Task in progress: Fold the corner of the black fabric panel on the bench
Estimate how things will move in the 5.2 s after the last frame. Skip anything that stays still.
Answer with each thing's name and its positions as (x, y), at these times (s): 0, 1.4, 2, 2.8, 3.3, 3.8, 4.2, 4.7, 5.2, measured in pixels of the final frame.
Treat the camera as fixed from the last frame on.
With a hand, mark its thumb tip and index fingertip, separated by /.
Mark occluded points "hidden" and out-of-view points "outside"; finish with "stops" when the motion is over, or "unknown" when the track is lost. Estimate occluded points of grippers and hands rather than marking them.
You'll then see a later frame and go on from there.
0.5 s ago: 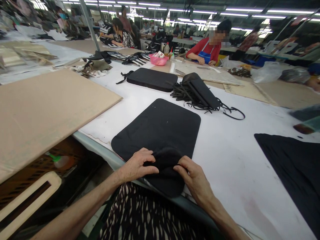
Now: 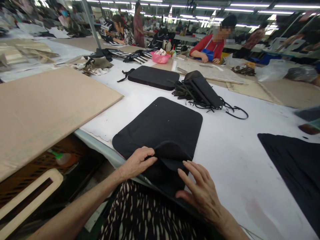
left hand: (156, 158)/(151, 164) (155, 156)/(147, 162) (156, 154)/(147, 162) (154, 163)/(159, 165) (155, 161)/(159, 165) (155, 161)/(159, 166) (155, 161)/(159, 166) (155, 162)/(159, 167) (160, 175)/(158, 170)
right hand: (179, 188)/(179, 172) (187, 174)/(180, 176) (183, 172)/(176, 171) (176, 149)/(176, 145) unknown

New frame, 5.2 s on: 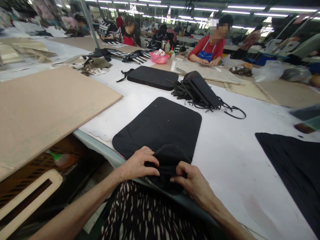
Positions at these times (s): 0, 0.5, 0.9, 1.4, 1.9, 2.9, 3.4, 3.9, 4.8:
left hand: (161, 175)/(159, 169) (158, 165)/(156, 167) (158, 168)/(152, 167) (154, 156)/(160, 145) (153, 154)/(162, 151) (156, 156)/(152, 158) unknown
right hand: (176, 177)/(183, 178) (179, 173)/(179, 158) (180, 178)/(179, 166) (182, 179)/(178, 184) (182, 166)/(177, 156) (193, 154)/(192, 150) (171, 192)/(178, 175) (179, 174)/(180, 178) (176, 165)/(178, 164)

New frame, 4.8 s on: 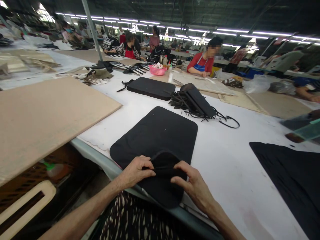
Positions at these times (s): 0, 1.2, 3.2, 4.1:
left hand: (156, 174)/(152, 177) (152, 166)/(157, 170) (150, 171)/(156, 175) (155, 167)/(150, 174)
right hand: (173, 175)/(175, 174) (176, 196)/(174, 186) (172, 169)/(174, 175) (177, 165)/(174, 167)

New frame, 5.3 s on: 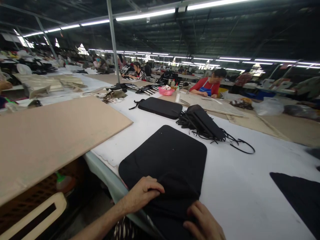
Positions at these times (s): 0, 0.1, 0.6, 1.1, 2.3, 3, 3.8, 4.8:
left hand: (159, 193)/(166, 196) (159, 192)/(166, 195) (161, 195)/(165, 198) (163, 193)/(153, 197) (163, 195)/(158, 198) (161, 188)/(154, 193) (161, 191)/(154, 194) (162, 193)/(156, 196)
right hand: (187, 219)/(189, 219) (187, 217)/(189, 220) (187, 195)/(190, 206) (199, 204)/(199, 199) (185, 189)/(186, 197) (184, 222)/(187, 225) (180, 215)/(185, 223) (190, 207)/(191, 194)

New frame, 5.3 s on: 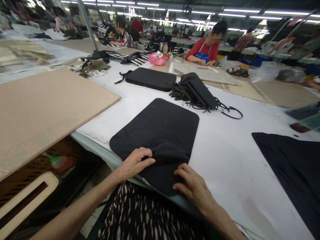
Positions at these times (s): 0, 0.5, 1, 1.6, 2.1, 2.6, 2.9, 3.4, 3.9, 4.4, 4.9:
left hand: (154, 160)/(148, 163) (155, 160)/(149, 163) (157, 166)/(147, 167) (156, 164)/(147, 167) (152, 166)/(160, 156) (152, 159)/(156, 164) (152, 159)/(156, 164) (155, 167)/(156, 167) (152, 159)/(153, 161) (152, 155)/(149, 161) (152, 153)/(148, 160)
right hand: (176, 182)/(174, 179) (176, 171)/(177, 179) (176, 163)/(179, 171) (180, 168)/(174, 166) (174, 153)/(173, 155) (182, 176)/(179, 172) (176, 181)/(177, 183) (178, 166)/(180, 175) (184, 182)/(182, 173) (184, 180)/(176, 171) (186, 181)/(177, 178)

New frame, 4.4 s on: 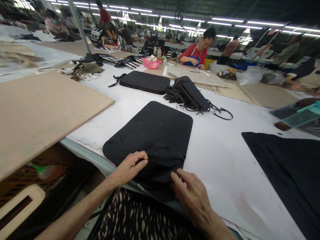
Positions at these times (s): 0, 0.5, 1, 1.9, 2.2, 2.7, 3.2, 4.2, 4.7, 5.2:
left hand: (147, 160)/(144, 166) (147, 157)/(143, 165) (148, 158)/(144, 165) (148, 166)/(153, 167) (148, 163)/(152, 165) (149, 165)/(152, 169) (151, 167)/(149, 171) (149, 164)/(143, 170) (151, 170)/(144, 172) (147, 159)/(139, 166)
right hand: (180, 184)/(171, 175) (181, 184)/(172, 182) (177, 179)/(175, 183) (168, 147)/(167, 147) (174, 177)/(172, 173) (171, 176)/(172, 183) (173, 163)/(173, 166) (172, 170)/(172, 176) (171, 164)/(173, 170) (173, 185)/(171, 180)

